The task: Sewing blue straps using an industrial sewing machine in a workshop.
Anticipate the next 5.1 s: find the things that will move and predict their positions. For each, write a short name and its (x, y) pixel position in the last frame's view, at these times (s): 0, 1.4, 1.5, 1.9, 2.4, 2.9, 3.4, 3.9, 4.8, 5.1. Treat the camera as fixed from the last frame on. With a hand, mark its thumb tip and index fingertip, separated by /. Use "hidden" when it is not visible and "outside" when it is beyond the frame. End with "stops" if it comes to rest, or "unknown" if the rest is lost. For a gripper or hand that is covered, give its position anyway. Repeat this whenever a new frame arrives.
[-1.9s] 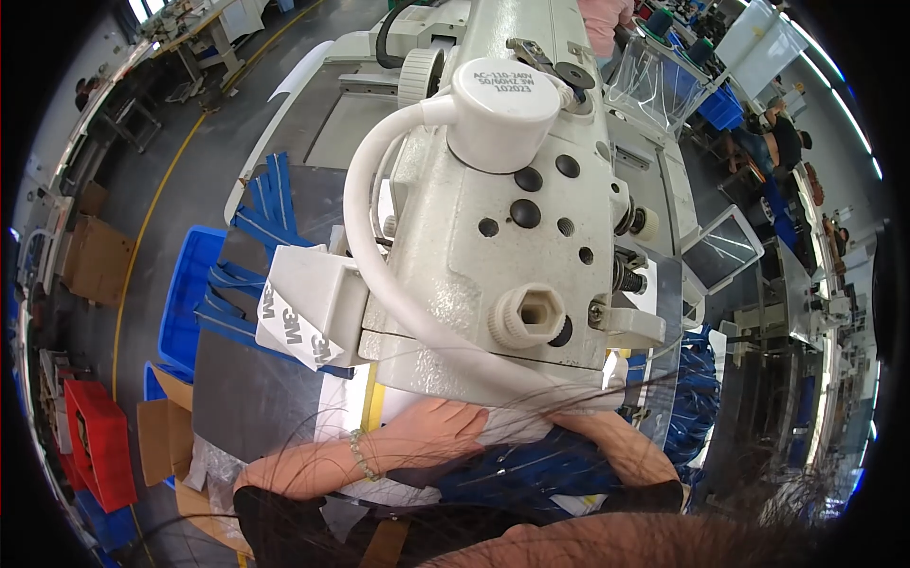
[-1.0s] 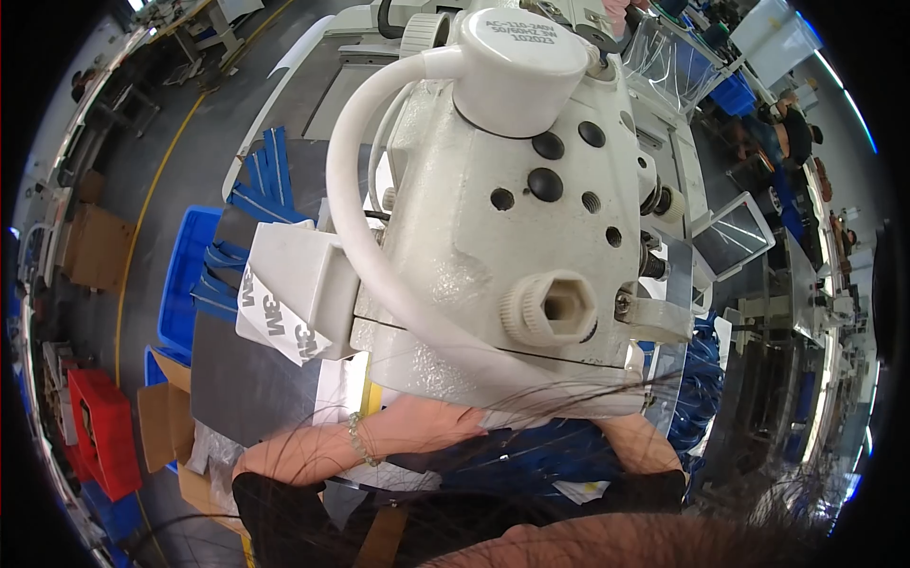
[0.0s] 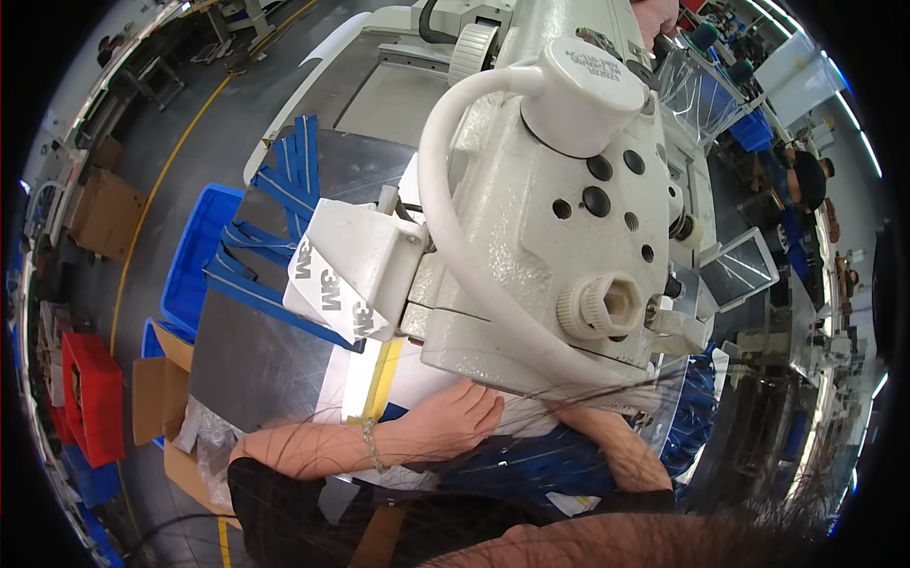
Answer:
left hand: (484, 431)/(495, 398) (485, 427)/(491, 405) (485, 427)/(492, 403) (471, 416)/(482, 398) (454, 367)/(459, 339) (453, 375)/(454, 350) (453, 378)/(471, 358) (449, 373)/(470, 360) (456, 379)/(459, 344) (450, 379)/(454, 341)
right hand: (539, 396)/(536, 364) (542, 393)/(524, 374) (538, 395)/(520, 376) (540, 397)/(527, 381) (534, 395)/(525, 381) (524, 402)/(510, 385) (528, 401)/(506, 379) (510, 380)/(498, 364) (497, 384)/(509, 374) (497, 386)/(501, 369)

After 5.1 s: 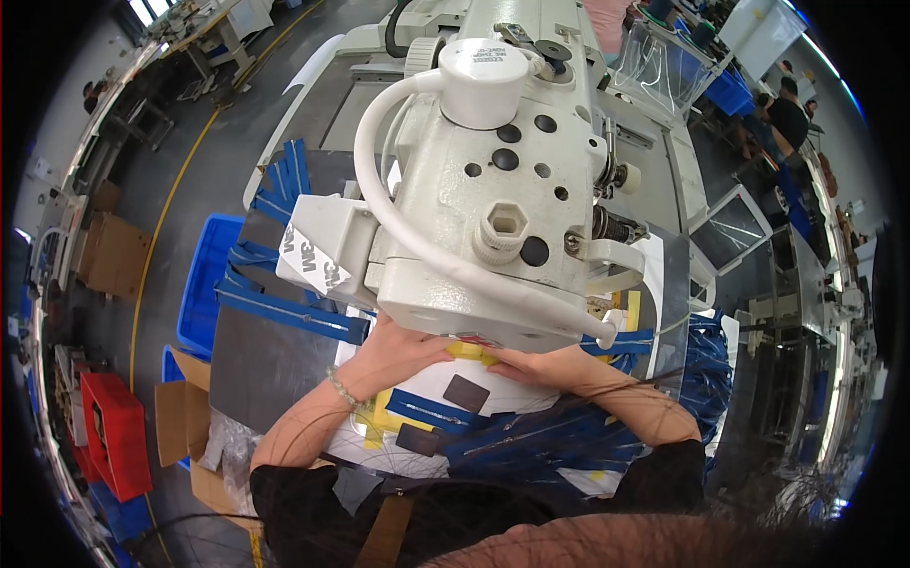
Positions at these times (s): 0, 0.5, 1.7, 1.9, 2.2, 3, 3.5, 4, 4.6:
left hand: (450, 365)/(451, 330) (445, 361)/(457, 338) (446, 355)/(454, 336) (446, 355)/(454, 335) (440, 351)/(451, 330) (417, 322)/(426, 292) (435, 333)/(449, 298) (450, 354)/(437, 308) (449, 365)/(426, 359)
right hand: (496, 368)/(497, 350) (498, 368)/(489, 346) (495, 365)/(493, 342) (497, 364)/(488, 337) (497, 363)/(496, 353) (504, 347)/(492, 339) (505, 348)/(493, 339) (512, 332)/(507, 307) (515, 341)/(501, 326)

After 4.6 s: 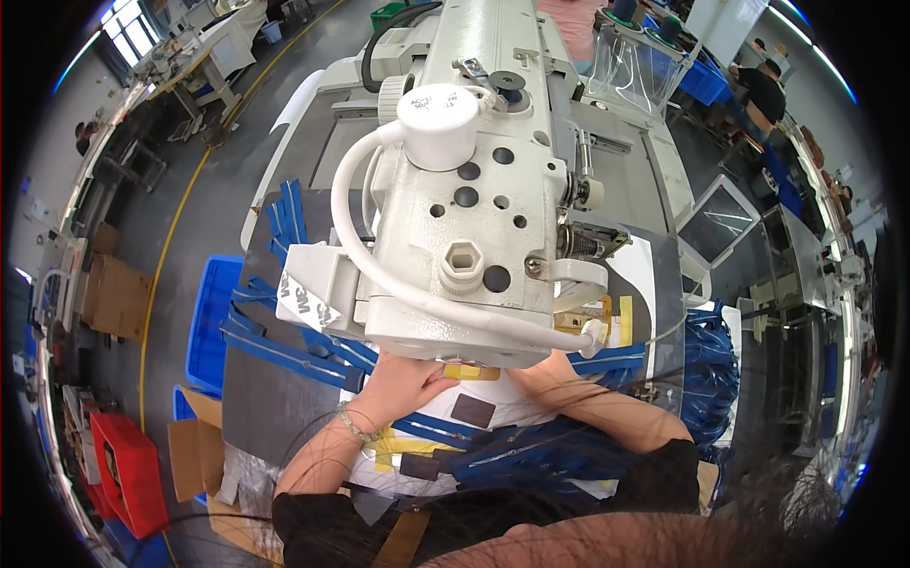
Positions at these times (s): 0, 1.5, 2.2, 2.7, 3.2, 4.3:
blue zipper strap: (606, 361) (521, 387) (461, 424) (474, 425) (474, 424) (482, 418)
left hand: (450, 387)/(428, 384) (472, 391)/(480, 367) (448, 401)/(468, 369) (452, 394)/(479, 372) (452, 392)/(476, 370) (442, 419)/(443, 413)
right hand: (513, 359)/(498, 346) (534, 413)/(519, 401) (485, 463)/(480, 428) (483, 462)/(478, 453) (481, 458)/(471, 448) (514, 433)/(500, 432)

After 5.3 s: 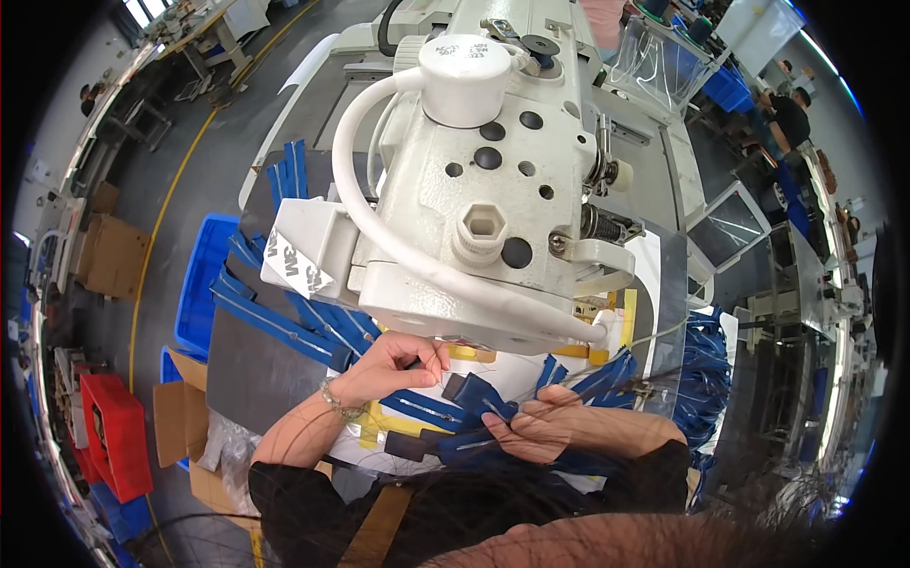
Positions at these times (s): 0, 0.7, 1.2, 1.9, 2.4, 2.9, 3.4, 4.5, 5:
blue zipper strap: (482, 399) (482, 395) (476, 391) (485, 402) (480, 400) (480, 399) (460, 387) (246, 287) (256, 313)
left hand: (435, 382)/(433, 378) (440, 399)/(444, 381) (448, 376)/(463, 340) (447, 391)/(453, 395) (446, 407)/(426, 385) (441, 398)/(432, 369) (430, 378)/(418, 352) (303, 318)/(283, 320) (435, 384)/(458, 372)
right hand: (508, 416)/(503, 419) (505, 415)/(501, 415) (473, 420)/(472, 412) (499, 404)/(491, 401) (494, 410)/(489, 409) (497, 410)/(488, 407) (477, 428)/(464, 419) (475, 408)/(481, 378) (477, 401)/(484, 395)

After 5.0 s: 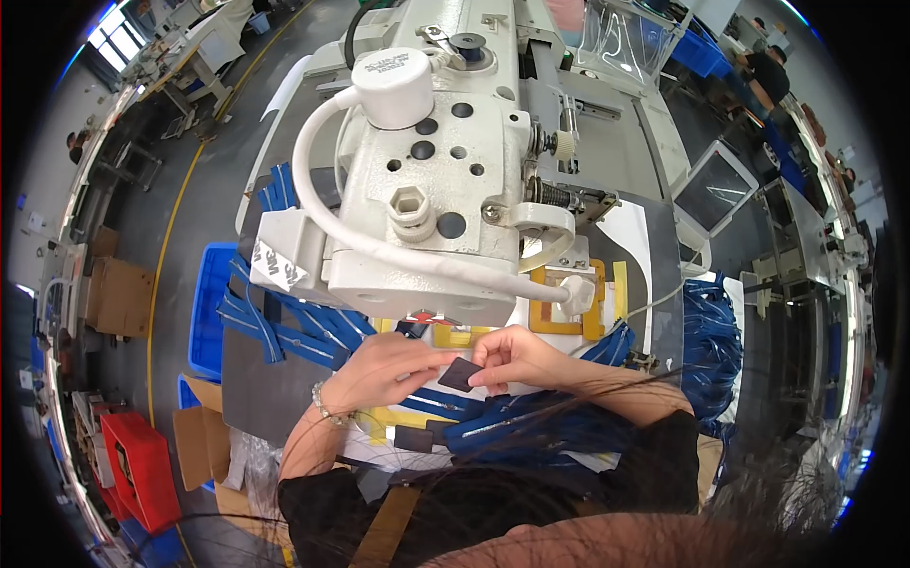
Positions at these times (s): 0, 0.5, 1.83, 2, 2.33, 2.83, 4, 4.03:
small dark square patch: (461, 375) (469, 371) (459, 354) (459, 354) (460, 355) stops
left hand: (433, 374)/(452, 359) (451, 396)/(469, 388) (455, 360)/(445, 360) (459, 358)/(443, 363) (460, 359)/(445, 361) (458, 359)/(442, 365) stops
right hand: (475, 386)/(482, 380) (473, 375)/(476, 375) (469, 368)/(464, 358) (470, 367)/(464, 358) (470, 365)/(466, 360) (470, 367)/(470, 363) (466, 372)/(480, 373) (466, 371)/(479, 373)

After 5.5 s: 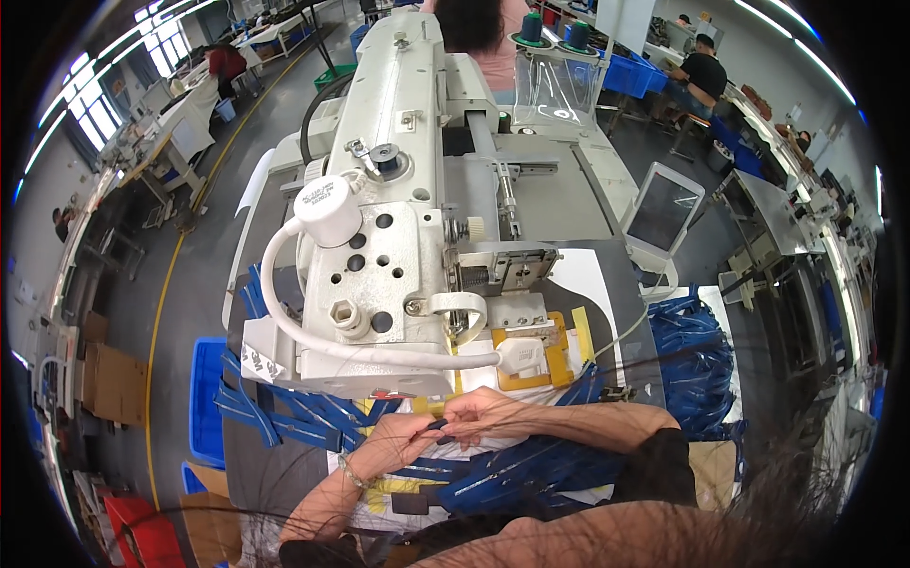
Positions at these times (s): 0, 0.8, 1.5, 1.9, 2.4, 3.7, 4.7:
small dark square patch: (437, 423) hidden hidden (423, 417) hidden (438, 395) hidden
left hand: (441, 437)/(433, 433) (421, 414)/(413, 415) (430, 409)/(424, 410) (426, 430)/(415, 435) (399, 401)/(391, 400) (415, 420)/(426, 395) (420, 422)/(418, 407)
right hand: (446, 431)/(454, 435) (428, 416)/(429, 420) (411, 407)/(415, 412) (432, 422)/(436, 426) (438, 382)/(451, 387) (482, 404)/(455, 392) (510, 474)/(499, 459)

